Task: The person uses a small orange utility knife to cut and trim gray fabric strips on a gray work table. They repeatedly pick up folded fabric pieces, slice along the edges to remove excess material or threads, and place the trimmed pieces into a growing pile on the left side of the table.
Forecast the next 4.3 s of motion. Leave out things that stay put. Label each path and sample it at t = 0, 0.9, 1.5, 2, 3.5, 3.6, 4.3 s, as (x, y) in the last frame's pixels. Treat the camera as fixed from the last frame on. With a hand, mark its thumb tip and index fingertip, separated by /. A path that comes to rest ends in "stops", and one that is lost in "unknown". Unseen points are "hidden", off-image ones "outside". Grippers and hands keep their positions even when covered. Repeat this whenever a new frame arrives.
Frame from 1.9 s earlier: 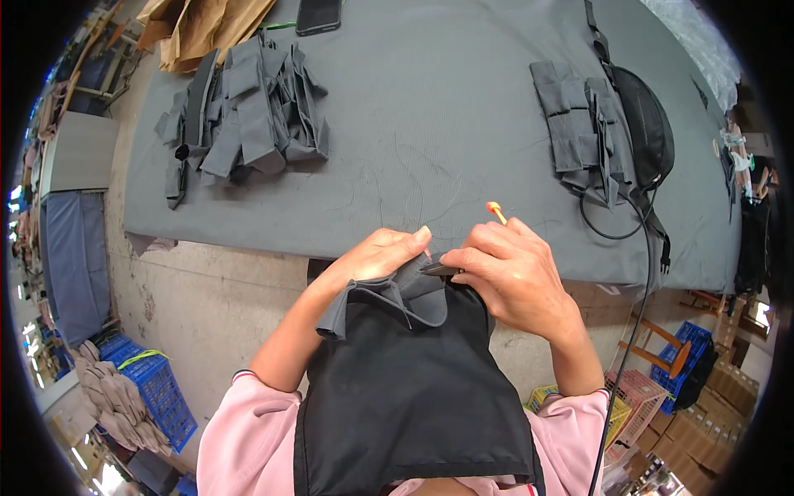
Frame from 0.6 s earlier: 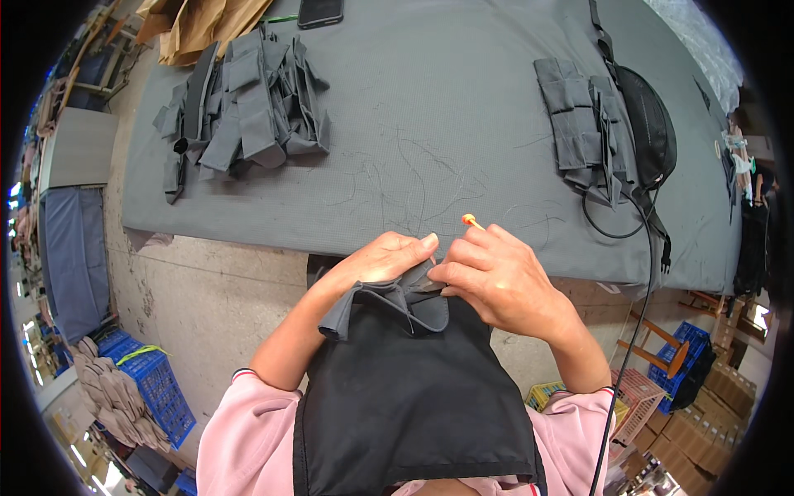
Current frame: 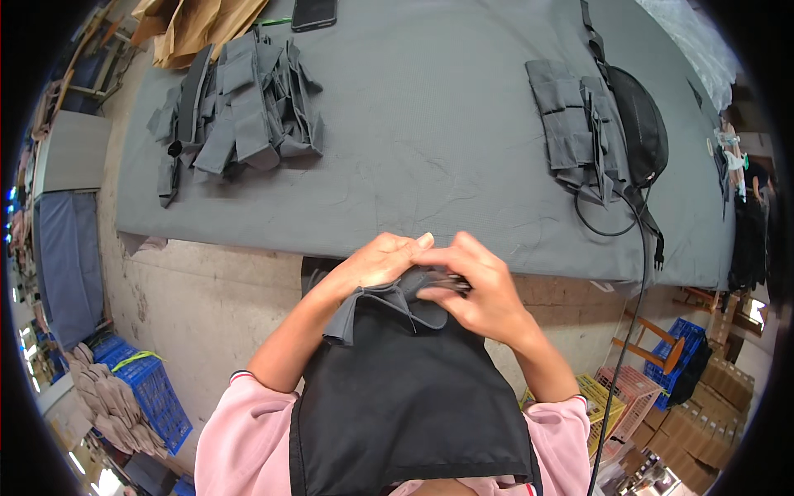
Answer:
gray fabric strip with loop: (397, 300) (414, 281) (415, 289) (437, 247) (444, 220) (445, 221) (417, 212)
black thread snips with orange end: (452, 283) (514, 256) (454, 261) (493, 277) (459, 268) (460, 268) (479, 240)
left hand: (431, 232)/(426, 269) (420, 218)/(400, 257) (430, 218)/(402, 258) (431, 221)/(421, 220) (417, 266)/(413, 214) (416, 266)/(413, 216) (420, 221)/(429, 217)
right hand: (430, 288)/(426, 263) (477, 267)/(487, 272) (462, 270)/(465, 255) (468, 281)/(481, 252) (468, 273)/(468, 260) (469, 273)/(469, 260) (462, 247)/(473, 224)

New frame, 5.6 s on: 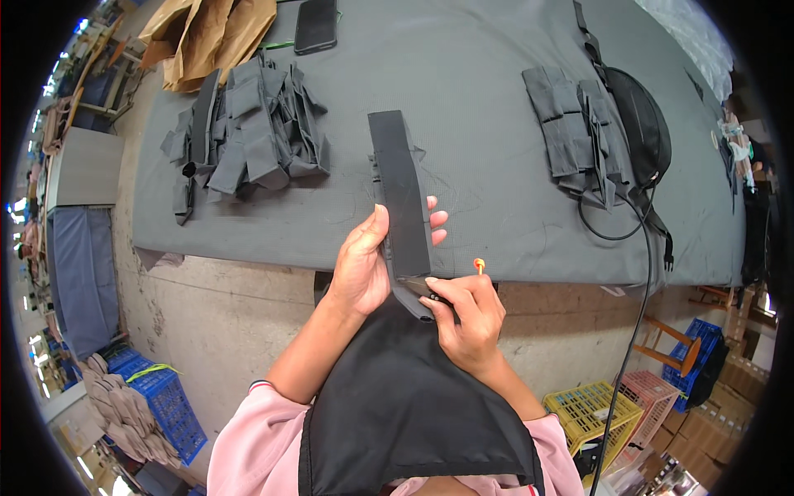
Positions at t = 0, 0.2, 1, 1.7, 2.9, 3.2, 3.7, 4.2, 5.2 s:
gray fabric strip with loop: (402, 213) (404, 205) (408, 205) (413, 213) (425, 243) (425, 243) (424, 238) (425, 247) (431, 260)
black thread snips with orange end: (434, 295) (450, 271) (475, 264) (471, 269) (429, 284) (424, 285) (462, 260) (474, 246) (469, 249)
left hand: (374, 200)/(419, 197) (382, 209)/(424, 203) (383, 216)/(416, 209) (387, 221)/(420, 212) (417, 252)/(441, 263) (422, 251)/(452, 255) (417, 241)/(418, 228) (429, 250)/(433, 238) (434, 266)/(437, 248)
right hand: (428, 295)/(434, 281) (440, 276)/(450, 260) (460, 266)/(470, 246) (457, 275)/(468, 255) (424, 288)/(426, 268) (430, 285)/(426, 272) (431, 266)/(447, 232) (469, 254)/(476, 231) (464, 255)/(470, 235)

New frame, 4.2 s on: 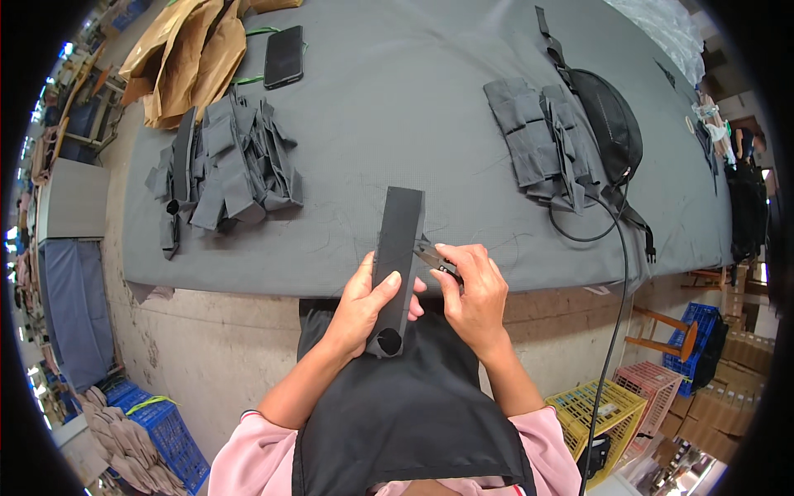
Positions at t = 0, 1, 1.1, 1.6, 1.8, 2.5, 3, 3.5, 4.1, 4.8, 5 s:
gray fabric strip with loop: (396, 269) (403, 281) (403, 282) (408, 285) (407, 284) (410, 293) (407, 295) (389, 278) (396, 278) (402, 268) (423, 270)
black thread snips with orange end: (443, 264) (439, 267) (437, 266) (445, 265) (438, 265) (458, 273) (468, 270) (463, 257) (470, 259) (483, 253) (472, 233)
left hand: (399, 272)/(404, 260) (406, 286)/(409, 268) (406, 287)/(410, 268) (412, 293)/(415, 273) (411, 290)/(409, 258) (400, 250)/(425, 236) (406, 263)/(426, 249) (419, 275)/(416, 230) (418, 284)/(421, 242) (418, 283)/(427, 243) (448, 305)/(412, 209)
right hand: (440, 271)/(443, 250) (434, 274)/(438, 254) (432, 273)/(437, 254) (438, 267)/(443, 252) (434, 265)/(438, 255) (455, 278)/(463, 257) (462, 272)/(467, 257) (453, 263)/(471, 236) (458, 264)/(477, 243) (468, 256)/(484, 239) (438, 237)/(447, 238)

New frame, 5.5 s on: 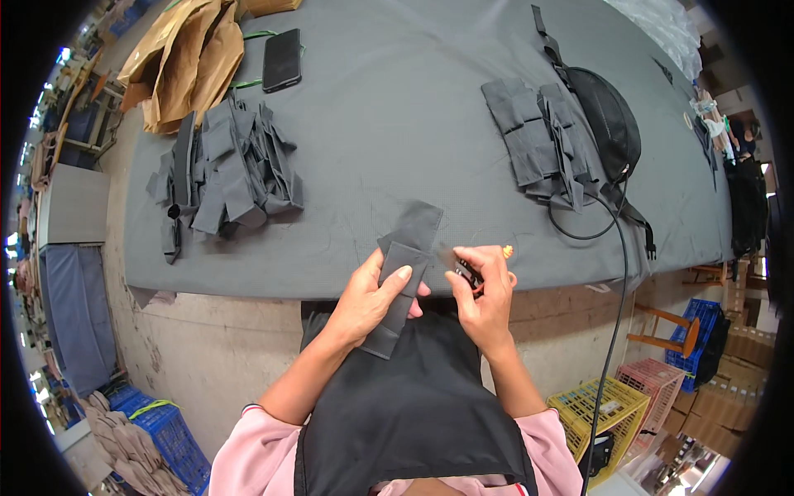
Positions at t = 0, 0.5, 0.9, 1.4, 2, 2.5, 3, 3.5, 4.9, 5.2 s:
gray fabric strip with loop: (401, 279) (404, 281) (408, 278) (403, 279) (406, 280) (412, 283) (415, 273) (418, 273) (401, 271) (403, 274)
black thread snips with orange end: (463, 269) (451, 279) (432, 266) (439, 291) (421, 318) (446, 267) (432, 298) (435, 299) (445, 297) (441, 292)
left hand: (409, 267)/(410, 259) (412, 272)/(412, 262) (418, 275)/(414, 272) (415, 280)/(406, 263) (401, 263)/(407, 271) (416, 289)/(411, 273) (412, 291)/(403, 264) (417, 292)/(407, 267) (396, 269)/(404, 260) (391, 263)/(411, 256)
right hand: (452, 273)/(460, 252) (449, 281)/(451, 264) (432, 272)/(433, 254) (419, 273)/(431, 268) (411, 292)/(414, 277) (435, 276)/(440, 254) (432, 306)/(433, 285) (431, 303)/(433, 287) (442, 299)/(445, 283) (429, 296)/(433, 279)

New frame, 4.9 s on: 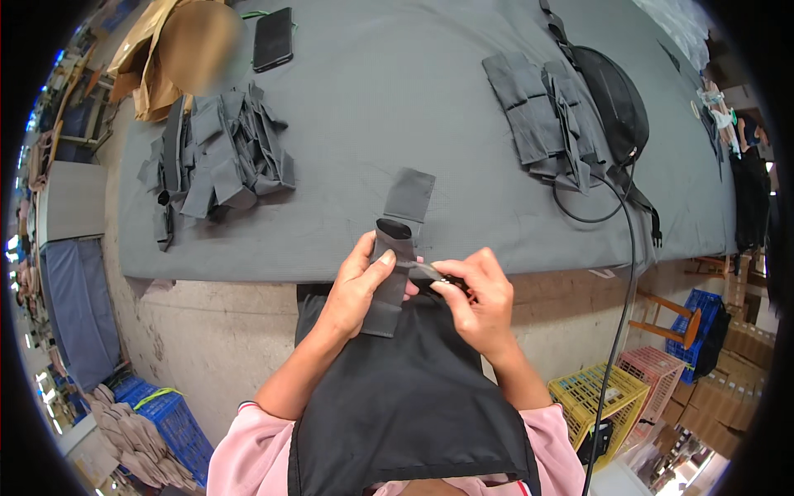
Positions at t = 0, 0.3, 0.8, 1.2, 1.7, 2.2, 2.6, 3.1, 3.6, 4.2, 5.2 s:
gray fabric strip with loop: (397, 252) (399, 255) (406, 256) (406, 260) (411, 257) (412, 257) (411, 261) (411, 262) (411, 265) (412, 266) (418, 269)
black thread snips with orange end: (444, 280) (440, 275) (459, 250) (454, 249) (450, 256) (435, 259) (438, 257) (438, 259) (440, 261) (439, 268) (457, 260)
left hand: (391, 250)/(401, 241) (386, 244)/(408, 236) (401, 263)/(411, 239) (399, 267)/(410, 247) (408, 277)/(402, 231) (410, 283)/(402, 228) (413, 287)/(405, 229) (418, 283)/(405, 231) (419, 283)/(404, 235) stops
right hand: (440, 282)/(444, 265) (427, 279)/(431, 260) (454, 255)/(463, 235) (458, 255)/(460, 237) (447, 258)/(453, 242) (432, 262)/(437, 243) (434, 262)/(443, 241) (437, 265)/(442, 245) (436, 267)/(444, 247) (438, 276)/(443, 253) (445, 260)/(454, 239)

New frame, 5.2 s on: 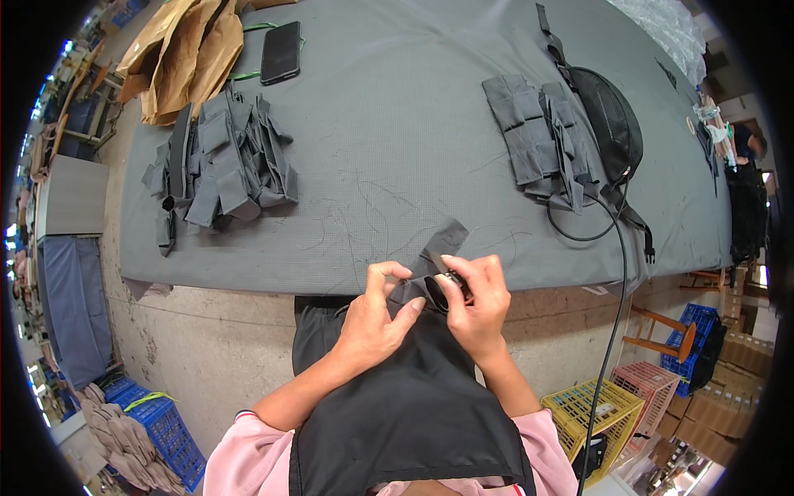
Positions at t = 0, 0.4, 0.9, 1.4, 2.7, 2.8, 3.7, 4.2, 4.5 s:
gray fabric strip with loop: (416, 285) (391, 257) (373, 218) (377, 219) (373, 218) (375, 218) (375, 232) stops
black thread snips with orange end: (453, 277) (457, 252) (424, 308) (415, 310) (424, 332) (449, 314) (429, 304) (422, 297) (420, 298)
left hand: (420, 303)/(398, 268) (385, 242)/(399, 230) (367, 201)/(376, 197) (367, 201)/(379, 196) (364, 198)/(377, 194) (366, 200)/(378, 194) (375, 209)/(380, 202) (379, 213)/(383, 202) (380, 216)/(385, 207)
right hand: (442, 277)/(450, 257) (449, 259)/(455, 242) (425, 315)/(426, 298) (416, 318)/(416, 300) (422, 340)/(425, 326) (433, 325)/(439, 292) (417, 309)/(423, 283) (426, 304)/(423, 284) (424, 305)/(420, 286)

